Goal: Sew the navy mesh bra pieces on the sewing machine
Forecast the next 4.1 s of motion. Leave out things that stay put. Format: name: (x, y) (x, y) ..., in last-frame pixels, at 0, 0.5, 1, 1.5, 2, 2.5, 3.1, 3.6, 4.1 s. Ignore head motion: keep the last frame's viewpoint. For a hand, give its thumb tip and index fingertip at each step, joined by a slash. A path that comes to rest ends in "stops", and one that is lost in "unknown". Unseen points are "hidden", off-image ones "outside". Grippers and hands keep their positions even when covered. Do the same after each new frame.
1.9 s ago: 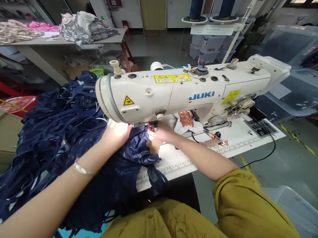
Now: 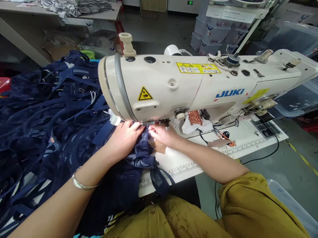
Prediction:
left hand: (136, 133)/(145, 127) (138, 132)/(143, 128) (138, 133)/(143, 130) (130, 130)/(133, 130) (112, 129)/(125, 129) (141, 135)/(141, 130) (138, 132)/(146, 129) stops
right hand: (150, 130)/(149, 132) (150, 138)/(151, 136) (153, 128)/(152, 128) (155, 127)/(156, 130) (154, 128)/(156, 131) (155, 128)/(154, 129) (154, 128)/(151, 128) (153, 129)/(149, 128) (151, 129)/(146, 127)

